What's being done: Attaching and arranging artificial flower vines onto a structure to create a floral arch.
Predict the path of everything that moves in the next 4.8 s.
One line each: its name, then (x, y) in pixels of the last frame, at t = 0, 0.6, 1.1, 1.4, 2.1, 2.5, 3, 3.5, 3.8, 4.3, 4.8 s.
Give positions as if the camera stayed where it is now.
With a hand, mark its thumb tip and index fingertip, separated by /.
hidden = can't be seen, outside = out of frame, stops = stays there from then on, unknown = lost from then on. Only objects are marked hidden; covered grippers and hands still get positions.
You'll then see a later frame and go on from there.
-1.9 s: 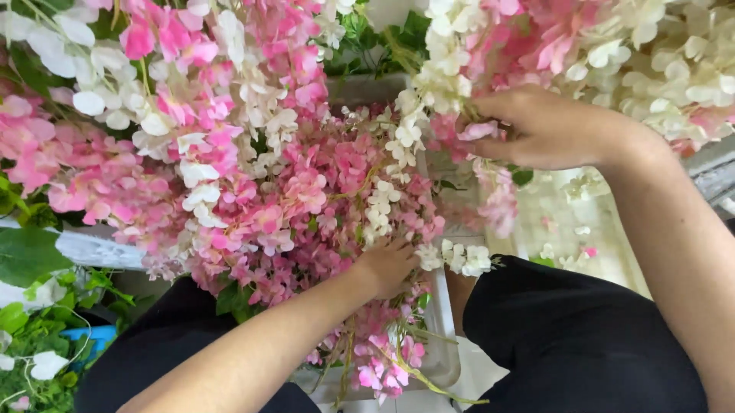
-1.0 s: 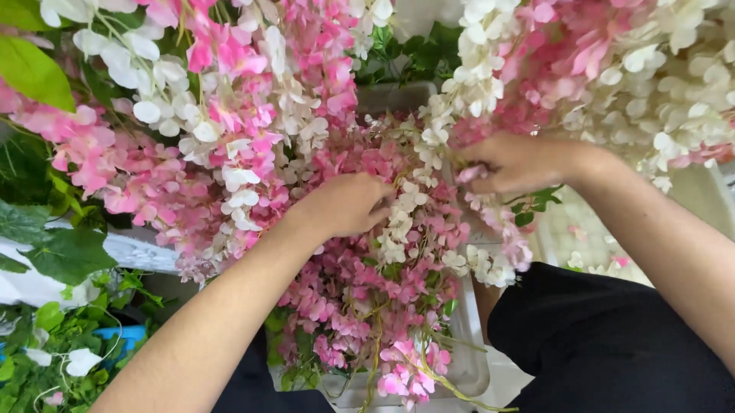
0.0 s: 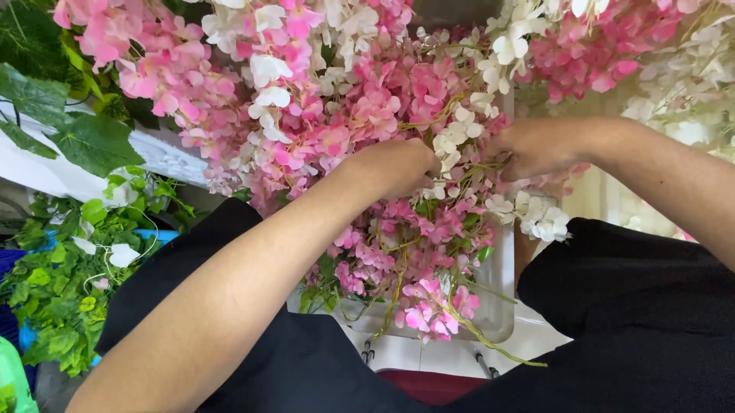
pink wisteria vine with yellow-green stem: (494, 170) (485, 181) (494, 176) (486, 175) (476, 179) (438, 136) (463, 93) (531, 26) (532, 14) outside outside
left hand: (425, 183)/(434, 181) (410, 186)/(429, 189) (363, 233)/(378, 233) (361, 248)/(386, 237) (379, 221)/(364, 230) (372, 83)/(344, 114) outside outside (448, 36)/outside (470, 125)/(483, 36) (452, 141)/(465, 89)
right hand: (504, 182)/(479, 165) (480, 195)/(475, 192) (504, 189)/(514, 183) (479, 188)/(498, 182) (489, 188)/(497, 170) (448, 165)/(458, 134) (462, 115)/(447, 81) (521, 25)/(524, 52) (523, 8)/(547, 42) outside outside/(587, 24)

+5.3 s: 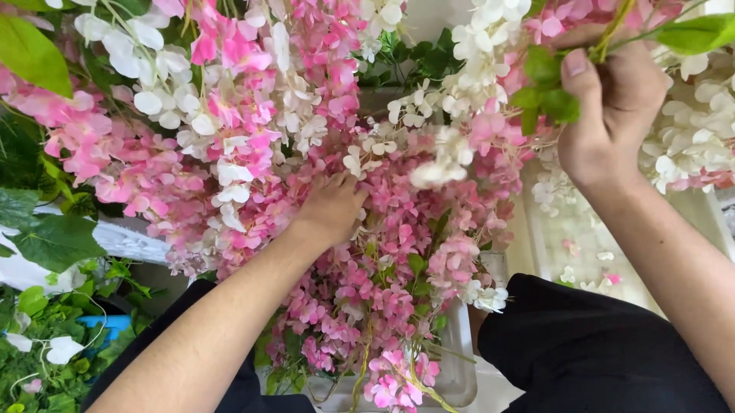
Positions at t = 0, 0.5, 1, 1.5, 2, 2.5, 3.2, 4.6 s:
pink wisteria vine with yellow-green stem: (546, 98) (559, 99) (617, 101) (524, 138) (454, 178) (434, 181) (438, 169) (502, 156)
left hand: (344, 219)/(367, 190) (343, 219)/(361, 184) (353, 203)/(332, 193) (374, 204)/(366, 161) (372, 206)/(365, 189) (366, 196)/(350, 189) (357, 199)/(356, 195) (335, 177)/(324, 161)
right hand: (573, 54)/(556, 52) (568, 78)/(558, 62) (639, 54)/(639, 24) (508, 145)/(506, 137) (444, 203)/(451, 190) (423, 205)/(441, 203) (419, 182)/(431, 199) (498, 165)/(488, 160)

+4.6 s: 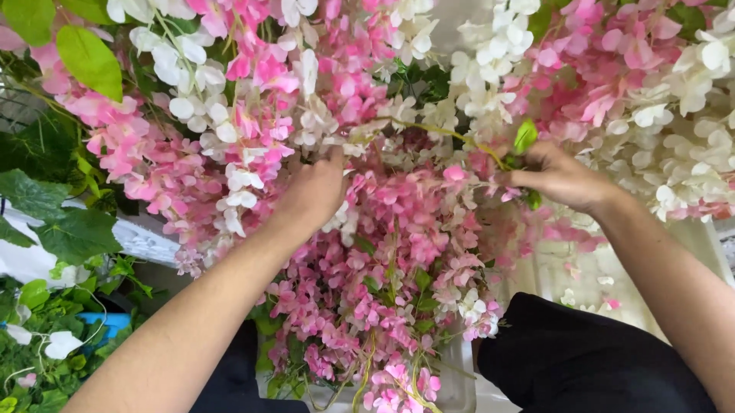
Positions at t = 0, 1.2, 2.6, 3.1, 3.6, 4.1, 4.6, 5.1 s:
pink wisteria vine with yellow-green stem: (511, 178) (506, 212) (621, 157) (617, 154) (572, 178) (562, 205) (626, 227) (639, 250)
left hand: (351, 189)/(342, 174) (341, 186)/(359, 172) (404, 268)/(393, 264) (427, 281)/(443, 278) (481, 351)/(501, 327) (564, 315)/(574, 308) (556, 310)/(585, 289) (485, 322)/(518, 290)
right hand: (507, 187)/(497, 181) (500, 224)/(495, 218) (648, 144)/(615, 117) (620, 145)/(607, 136) (564, 177)/(575, 188) (548, 213)/(538, 216) (614, 240)/(613, 243) (677, 265)/(680, 276)

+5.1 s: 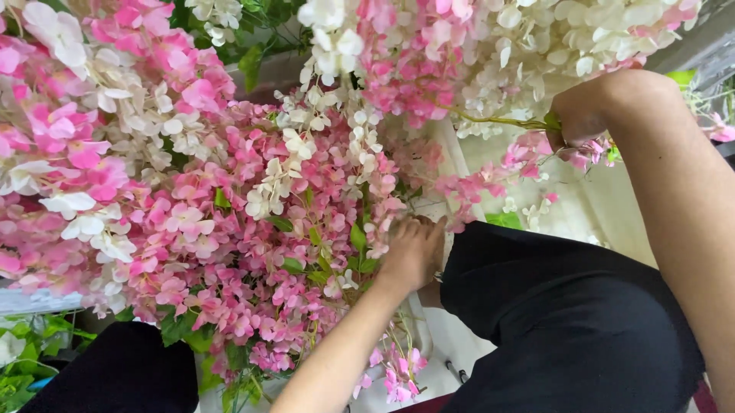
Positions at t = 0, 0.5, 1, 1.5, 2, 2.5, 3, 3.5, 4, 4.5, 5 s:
pink wisteria vine with yellow-green stem: (540, 140) (552, 161) (533, 172) (536, 168) (539, 164) (527, 160) (526, 167) (525, 170) (526, 170) (529, 172) (536, 171)
pink wisteria vine with green leaves: hidden hidden hidden (367, 250) (367, 206) (365, 195) (402, 201) (378, 189) (350, 199) (346, 191) (351, 168)
left hand: (421, 258)/(444, 217) (402, 268)/(403, 229) (369, 265)/(388, 247) (396, 245)/(398, 233) (338, 246)/(335, 255) (339, 233)/(356, 207) (388, 285)/(395, 200) (378, 234)/(384, 202) (367, 251)/(364, 223) (355, 244)/(345, 215) (335, 215)/(338, 195)
right hand: (576, 145)/(582, 156) (584, 164)/(587, 146) (555, 184)/(557, 185) (576, 169)/(574, 174) (566, 166)/(574, 165) (556, 161)/(564, 168) (563, 168)/(553, 189) (560, 180)/(555, 191) (562, 177)/(551, 189) (560, 178)/(554, 190) (573, 187)/(571, 183)

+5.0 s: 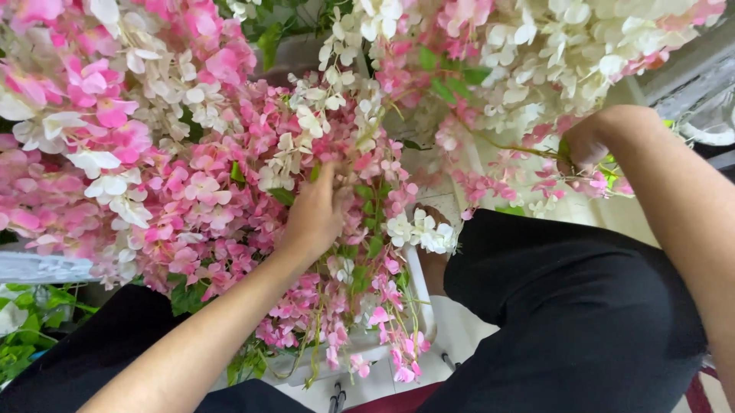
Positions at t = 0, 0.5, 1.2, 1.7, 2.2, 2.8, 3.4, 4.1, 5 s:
pink wisteria vine with yellow-green stem: (549, 163) (478, 165) (520, 149) (431, 135) (372, 169) (375, 203) (376, 200) (322, 158) (311, 141)
pink wisteria vine with green leaves: (367, 149) (365, 117) (342, 76) (320, 82) (271, 96) (271, 160) (289, 86) (346, 141) (337, 135)
left hand: (350, 194)/(354, 175) (278, 119)/(275, 69) (214, 82)/(240, 50) (247, 124)/(264, 68) (239, 130)/(239, 98) (270, 137)/(264, 97) (266, 123)/(228, 53) (128, 58)/(82, 15) (272, 130)/(291, 125)
right hand: (585, 179)/(583, 177) (507, 171)/(483, 143) (551, 150)/(533, 131) (432, 155)/(450, 162) (400, 177)/(380, 170) (255, 157)/(180, 96) (304, 62)/(244, 28) (321, 167)/(311, 163) (318, 144)/(313, 150)

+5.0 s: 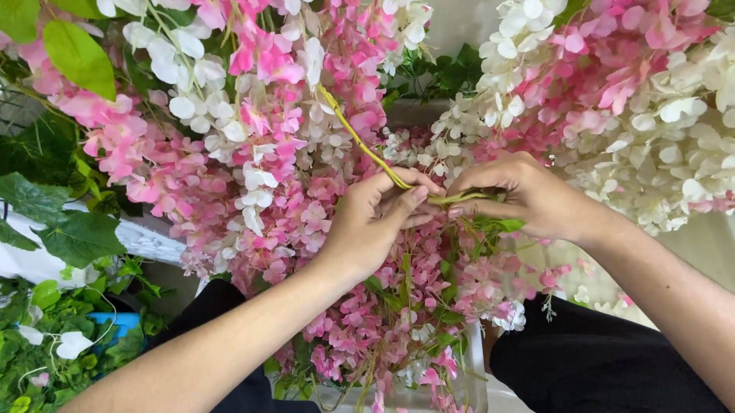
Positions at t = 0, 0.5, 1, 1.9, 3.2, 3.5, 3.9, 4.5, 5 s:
pink wisteria vine with green leaves: (471, 206) (461, 220) (457, 220) (454, 221) (449, 230) (449, 226) (453, 218) (457, 214) (461, 219)
left hand: (422, 191)/(435, 189) (412, 179)/(424, 177) (404, 178)/(417, 177) (420, 201)/(422, 182) (421, 199)/(419, 188) (422, 197)/(420, 185) (419, 187)/(415, 178) (422, 186)/(419, 171) (425, 193)/(422, 179)
right hand: (451, 210)/(445, 213) (471, 208)/(446, 197) (461, 212)/(448, 204) (453, 212)/(446, 215) (447, 219)/(437, 223) (445, 214)/(436, 216) (454, 211)/(442, 210) (465, 200)/(453, 200) (463, 203)/(449, 207)

